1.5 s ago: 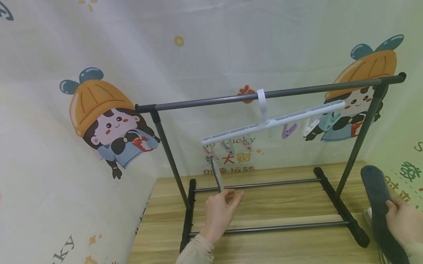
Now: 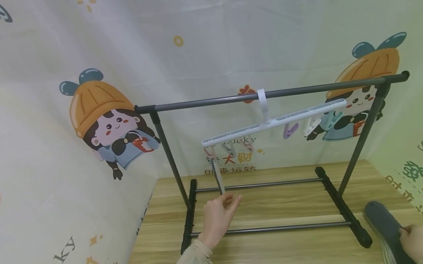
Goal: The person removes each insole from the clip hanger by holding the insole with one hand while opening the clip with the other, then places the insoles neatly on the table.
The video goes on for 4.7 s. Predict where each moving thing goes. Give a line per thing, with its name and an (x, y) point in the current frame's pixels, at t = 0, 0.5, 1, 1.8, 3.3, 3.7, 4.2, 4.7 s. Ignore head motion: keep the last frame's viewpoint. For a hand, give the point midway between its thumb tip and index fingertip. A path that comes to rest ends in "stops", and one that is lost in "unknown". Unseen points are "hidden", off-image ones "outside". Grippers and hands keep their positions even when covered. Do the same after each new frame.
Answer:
left hand: (232, 191) (232, 192) (229, 190) (219, 186) (205, 160) (208, 154) stops

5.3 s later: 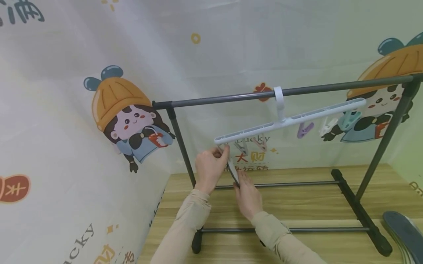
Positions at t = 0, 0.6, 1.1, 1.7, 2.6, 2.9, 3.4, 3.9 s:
dark gray insole: (234, 175) (238, 174) (252, 184) (261, 184) (283, 185) (293, 184) (307, 187) (337, 192)
white clip hanger with pastel clips: (285, 122) (282, 123) (282, 124) (274, 125) stops
left hand: (222, 151) (221, 149) (220, 149) (217, 150) (226, 174) (227, 184) (232, 197) (237, 205)
right hand: (230, 173) (236, 175) (249, 183) (257, 183) (277, 185) (284, 184) (297, 188) (321, 192)

